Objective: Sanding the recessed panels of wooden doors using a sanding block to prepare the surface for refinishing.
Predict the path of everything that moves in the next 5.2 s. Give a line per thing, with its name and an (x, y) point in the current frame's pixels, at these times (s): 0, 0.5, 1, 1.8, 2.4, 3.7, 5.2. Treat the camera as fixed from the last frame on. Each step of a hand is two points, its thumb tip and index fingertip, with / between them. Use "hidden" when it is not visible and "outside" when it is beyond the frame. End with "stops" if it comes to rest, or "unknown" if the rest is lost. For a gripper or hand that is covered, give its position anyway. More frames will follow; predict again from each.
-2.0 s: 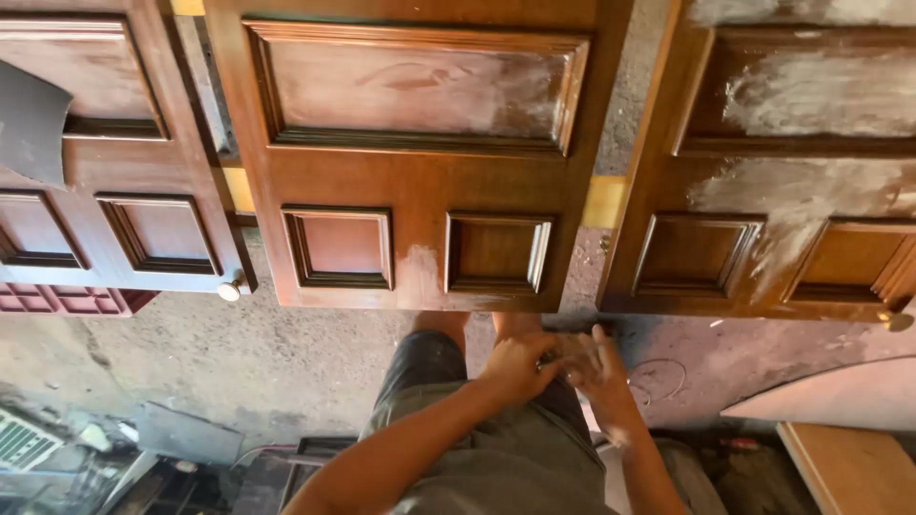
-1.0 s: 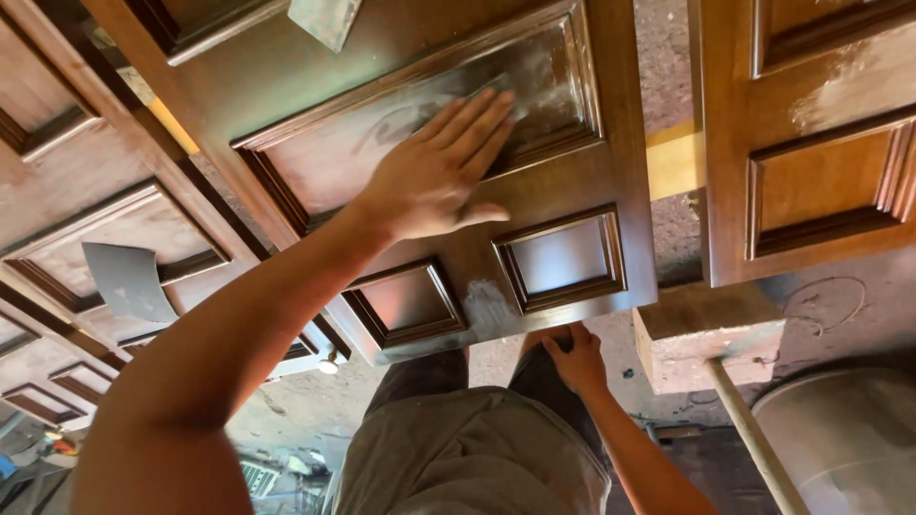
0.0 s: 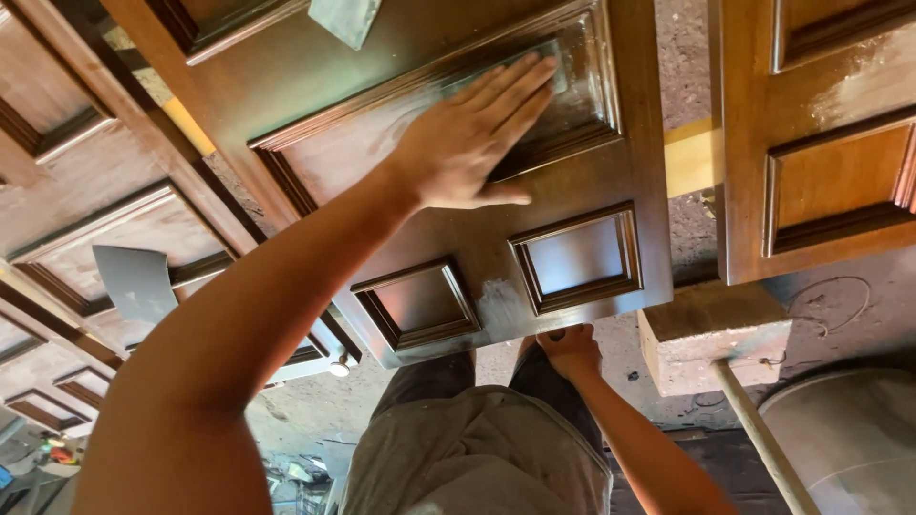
thin grey sanding block: (515, 74) (500, 79) (535, 64) (544, 60) (459, 93) (382, 432) (449, 315)
left hand: (538, 206)/(551, 88) (528, 203)/(540, 87) (574, 190)/(572, 67) (581, 180)/(588, 53) (513, 197)/(519, 88) (404, 441)/(359, 409) (429, 326)/(440, 307)

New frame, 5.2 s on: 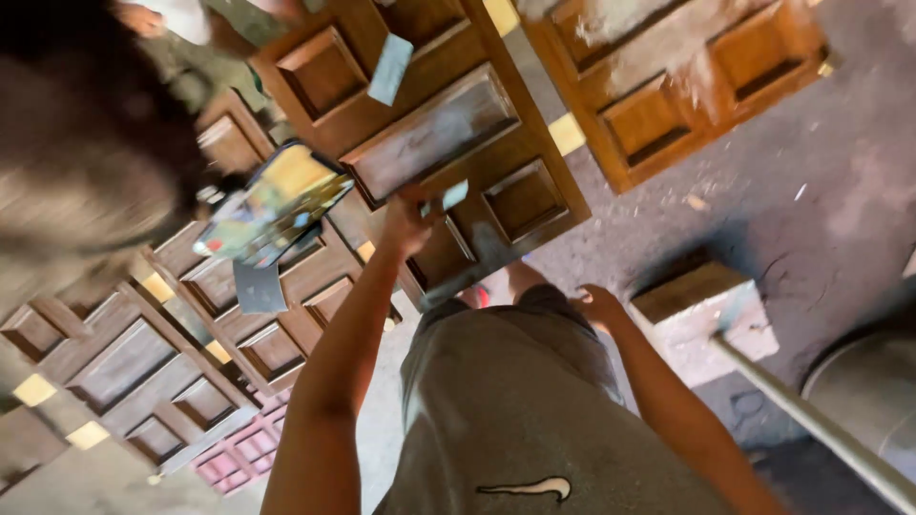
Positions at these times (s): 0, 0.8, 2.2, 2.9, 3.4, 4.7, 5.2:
thin grey sanding block: (447, 197) (485, 105) (456, 118) (467, 108) (457, 107) (455, 115) (459, 115)
left hand: (437, 206)/(441, 194) (501, 163)/(504, 110) (470, 182)/(474, 125) (482, 166)/(486, 112) (473, 161)/(476, 111) (498, 167)/(480, 107) (500, 159)/(483, 102)
right hand: (566, 299)/(578, 289) (509, 292)/(522, 288) (510, 297)/(523, 294) stops

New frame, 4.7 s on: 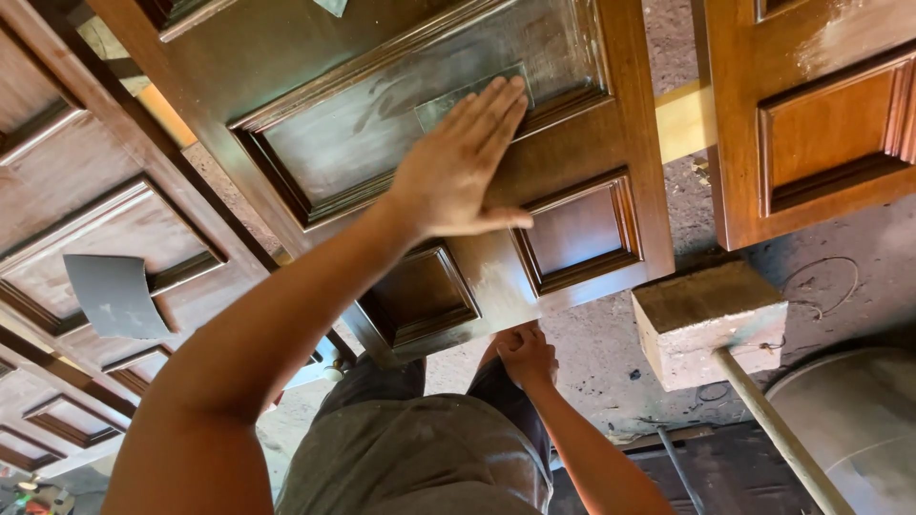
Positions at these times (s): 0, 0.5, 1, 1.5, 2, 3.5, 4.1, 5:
thin grey sanding block: (472, 103) (482, 104) (511, 48) (480, 64) (514, 36) (535, 75) (438, 100) (453, 56)
left hand: (539, 224)/(526, 94) (545, 212)/(533, 83) (573, 185)/(564, 51) (530, 185)/(520, 57) (545, 179)/(541, 34) (580, 179)/(575, 62) (491, 216)/(485, 106) (487, 189)/(489, 68)

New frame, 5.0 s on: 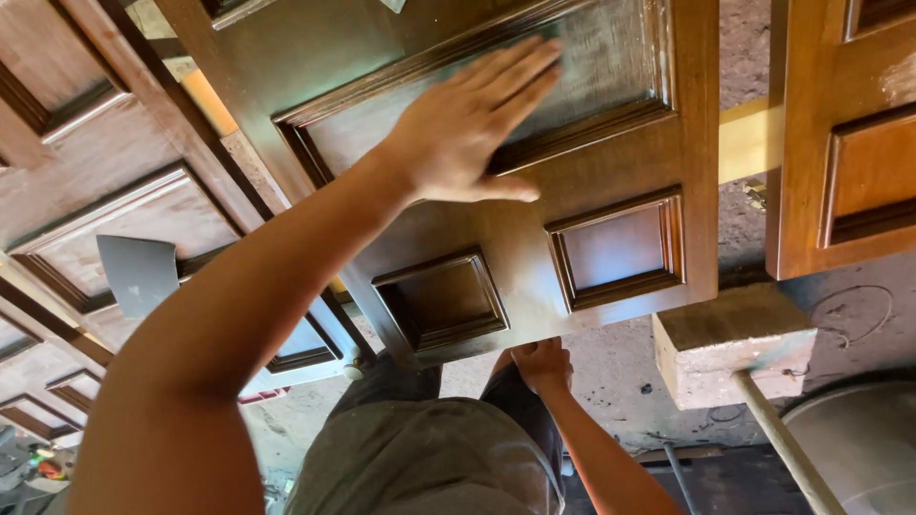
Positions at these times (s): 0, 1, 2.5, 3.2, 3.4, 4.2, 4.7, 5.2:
thin grey sanding block: (515, 63) (472, 119) (616, 72) (606, 42) (600, 78) (534, 49) (621, 320) (708, 341)
left hand: (536, 203)/(551, 77) (492, 239)/(517, 123) (598, 237)/(643, 95) (616, 190)/(635, 77) (604, 203)/(617, 91) (518, 110)/(562, 66) (608, 314)/(624, 269) (641, 294)/(619, 238)
right hand: (515, 349)/(537, 353) (512, 351)/(545, 349) (519, 344)/(553, 345) (530, 340)/(559, 347) (536, 338)/(561, 346) (568, 350)/(572, 339) (657, 359)/(675, 363) (683, 357)/(693, 344)

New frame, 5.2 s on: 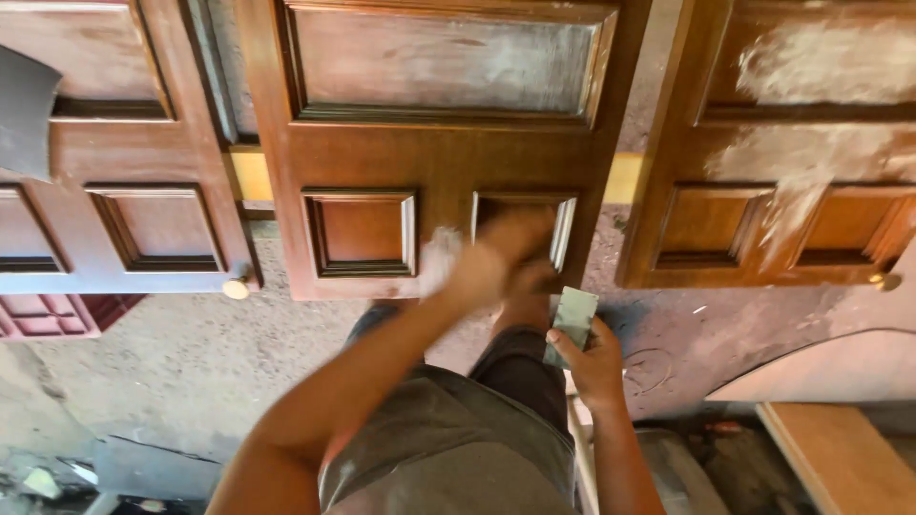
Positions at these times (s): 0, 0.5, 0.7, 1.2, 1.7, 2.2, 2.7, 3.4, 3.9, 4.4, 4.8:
thin grey sanding block: (571, 325) (667, 241) (669, 231) (660, 80) (568, 63) (561, 57) (550, 60) (532, 40) (515, 73) (561, 42) (525, 31)
left hand: (543, 260)/(541, 210) (582, 151)/(539, 72) (505, 105)/(402, 52) (471, 101)/(379, 60) (407, 112)/(346, 80) (446, 235)/(423, 212) (507, 230)/(498, 207) (513, 56)/(508, 45) (500, 108)/(537, 91) (526, 97)/(573, 84) (546, 67)/(573, 53)
right hand: (551, 334)/(560, 326) (668, 268)/(674, 255) (675, 249)/(672, 237) (660, 90)/(680, 81) (593, 99)/(546, 84) (583, 96)/(525, 85) (570, 98)/(513, 89) (628, 11)/outside (598, 230)/(608, 189) stops

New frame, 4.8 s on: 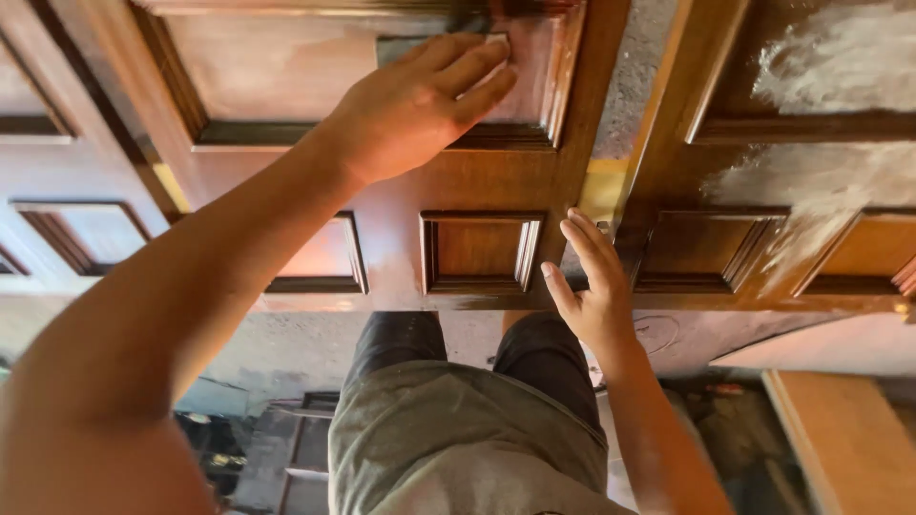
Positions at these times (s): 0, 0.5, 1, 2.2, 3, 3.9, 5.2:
thin grey sanding block: (441, 51) (371, 265) (373, 295) (357, 227) (375, 210) (392, 197) (396, 302)
left hand: (473, 95)/(503, 81) (384, 311)/(385, 277) (459, 324)/(393, 278) (467, 281)/(379, 209) (468, 289)/(406, 199) (473, 263)/(404, 179) (421, 339)/(411, 308)
right hand: (549, 264)/(564, 226) (565, 273)/(567, 225) (558, 358)/(556, 321) (584, 362)/(583, 334) (551, 361)/(554, 332) (587, 359)/(589, 335) (558, 366)/(560, 334)

